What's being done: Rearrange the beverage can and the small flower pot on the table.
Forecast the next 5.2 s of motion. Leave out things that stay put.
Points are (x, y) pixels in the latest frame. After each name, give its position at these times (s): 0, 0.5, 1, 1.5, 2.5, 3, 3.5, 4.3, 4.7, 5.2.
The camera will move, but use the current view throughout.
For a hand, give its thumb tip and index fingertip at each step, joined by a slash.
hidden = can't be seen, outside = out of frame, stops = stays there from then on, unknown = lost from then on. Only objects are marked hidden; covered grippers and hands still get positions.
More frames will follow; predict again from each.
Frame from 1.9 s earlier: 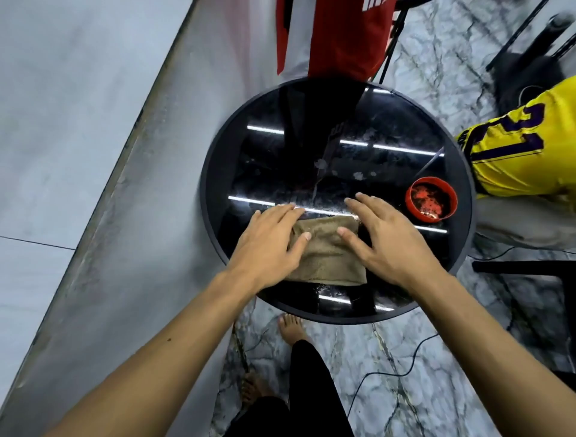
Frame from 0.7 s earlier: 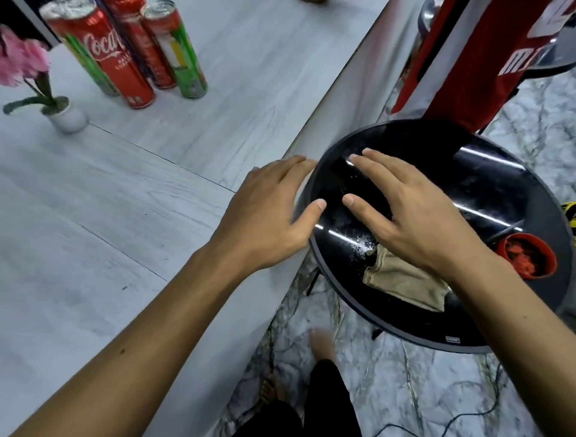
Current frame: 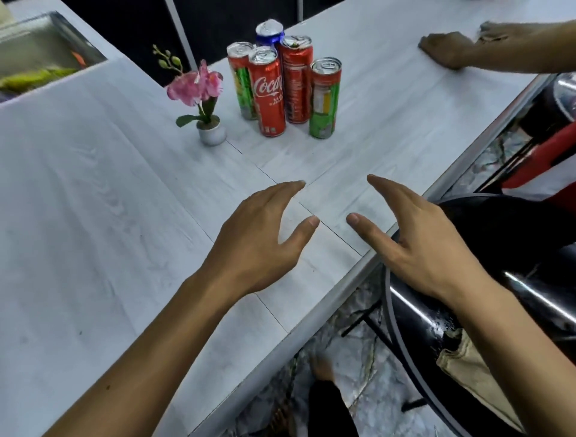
green and red Milo can: (324, 99) (324, 99) (324, 99) (316, 98) (320, 106) (269, 112) (171, 157) outside outside outside
left hand: (315, 218)/(304, 179) (296, 179)/(281, 147) (291, 164)/(275, 135) (294, 167)/(278, 139) (295, 166)/(278, 141) (247, 179)/(227, 153) (147, 222)/(124, 195) outside outside outside
right hand: (353, 217)/(371, 174) (326, 154)/(344, 126) (313, 119)/(337, 90) (301, 111)/(319, 81) (308, 121)/(318, 96) (259, 134)/(263, 103) (157, 186)/(164, 151) outside outside outside

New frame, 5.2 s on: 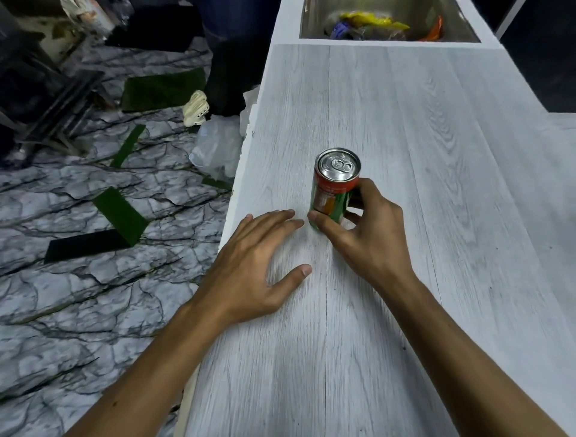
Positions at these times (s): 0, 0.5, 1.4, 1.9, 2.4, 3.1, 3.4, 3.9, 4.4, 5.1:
green and red Milo can: (333, 187) (314, 190) stops
left hand: (308, 263)/(300, 218) (301, 261)/(294, 221) (356, 311)/(347, 257) (461, 347)/(447, 283) outside outside outside outside outside outside
right hand: (312, 212)/(340, 185) (307, 220)/(339, 180) (380, 318)/(375, 257) (494, 356)/(477, 286) outside outside outside outside outside outside

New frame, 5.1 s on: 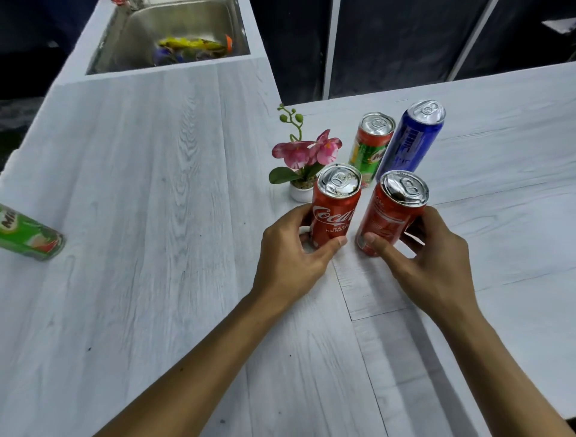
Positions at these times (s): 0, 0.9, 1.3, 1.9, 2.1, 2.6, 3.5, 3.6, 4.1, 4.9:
red Coca-Cola can: (334, 207) (136, 224) (49, 221) (31, 215) (36, 216) (33, 216) (18, 228) stops
red Coca-Cola can with dented top: (392, 213) (217, 216) (138, 210) (115, 203) (117, 203) (112, 204) (102, 214) stops
left hand: (346, 236)/(319, 201) (150, 257)/(123, 223) (64, 246)/(37, 222) (54, 234)/(26, 217) (60, 234)/(32, 217) (63, 232)/(35, 218) (56, 265)/(42, 247) (57, 270)/(42, 251) (99, 294)/(89, 252) (234, 286)/(225, 238)
right hand: (367, 241)/(397, 207) (164, 256)/(205, 211) (77, 245)/(122, 205) (57, 232)/(101, 196) (63, 230)/(104, 197) (65, 232)/(105, 195) (87, 254)/(131, 222) (86, 265)/(127, 230) (98, 297)/(128, 246) (249, 288)/(259, 241)

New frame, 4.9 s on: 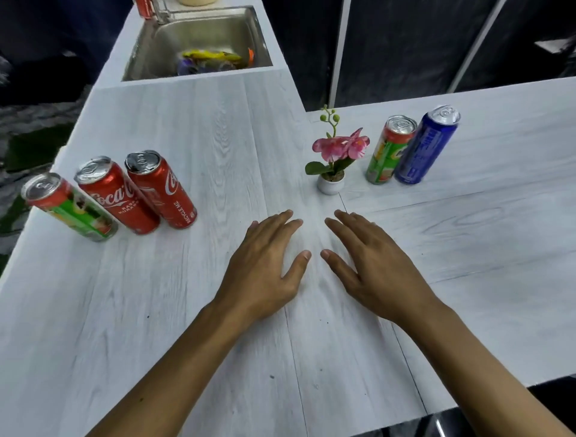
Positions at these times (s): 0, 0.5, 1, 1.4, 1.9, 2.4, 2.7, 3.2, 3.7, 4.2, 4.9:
green and red Milo can: (390, 150) (390, 150) (390, 150) (390, 150) (397, 152) (403, 160) (409, 170) (368, 192) (299, 198) (240, 188) (232, 177)
blue beverage can: (427, 146) (427, 146) (427, 146) (427, 146) (443, 146) (447, 158) (458, 175) (432, 189) (358, 198) (294, 185) (275, 171)
left hand: (311, 251)/(301, 213) (392, 243)/(383, 212) (427, 211)/(410, 180) (427, 172)/(385, 143) (424, 164)/(395, 145) (425, 172)/(401, 154) (429, 185)/(406, 165) (388, 212)/(364, 186) (315, 219)/(290, 194) (254, 203)/(228, 185) (241, 190)/(214, 173)
right hand: (325, 252)/(328, 217) (407, 251)/(410, 225) (453, 222)/(459, 198) (450, 177)/(472, 158) (432, 164)/(456, 139) (435, 174)/(457, 154) (445, 195)/(470, 171) (418, 214)/(443, 187) (342, 227)/(367, 194) (277, 211)/(301, 180) (256, 194)/(281, 168)

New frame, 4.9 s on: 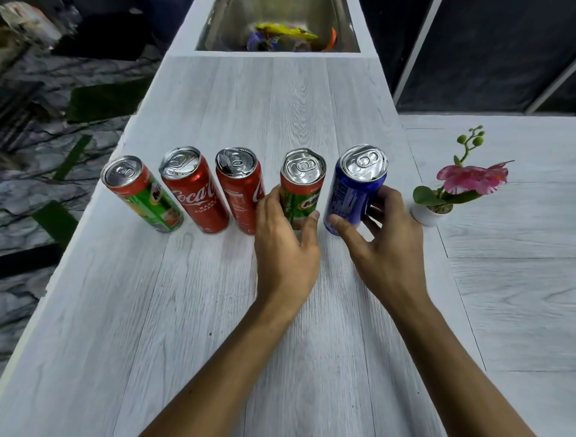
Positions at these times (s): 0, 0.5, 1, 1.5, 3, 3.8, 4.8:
left hand: (315, 209)/(284, 183) (313, 208)/(284, 184) (312, 207)/(283, 183) (311, 207)/(273, 187) (426, 307)/(414, 252) (474, 296)/(454, 242) (454, 313)/(434, 258)
right hand: (333, 217)/(366, 188) (328, 216)/(358, 188) (328, 214)/(358, 188) (328, 216)/(358, 187) (452, 319)/(442, 263) (487, 249)/(507, 209) (434, 220)/(448, 197)

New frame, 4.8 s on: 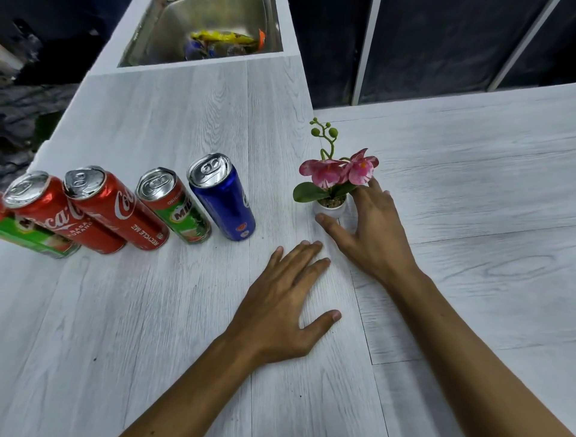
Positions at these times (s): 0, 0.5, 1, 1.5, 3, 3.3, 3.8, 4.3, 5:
small white pot with pink orchid: (331, 204) (333, 203) (335, 206) (347, 232) (150, 289) (127, 286) (110, 287) (106, 287) (118, 318)
left hand: (339, 308)/(327, 253) (341, 308)/(329, 254) (336, 302)/(325, 248) (322, 322)/(316, 261) (75, 390)/(89, 317) (53, 399)/(69, 325) (50, 412)/(68, 341) (57, 412)/(73, 342) outside/(83, 388)
right hand: (323, 215)/(342, 190) (320, 206)/(335, 191) (320, 208)/(338, 197) (329, 236)/(350, 222) (117, 300)/(159, 267) (93, 297)/(137, 262) (81, 298)/(121, 266) (86, 294)/(112, 269) (97, 338)/(137, 282)

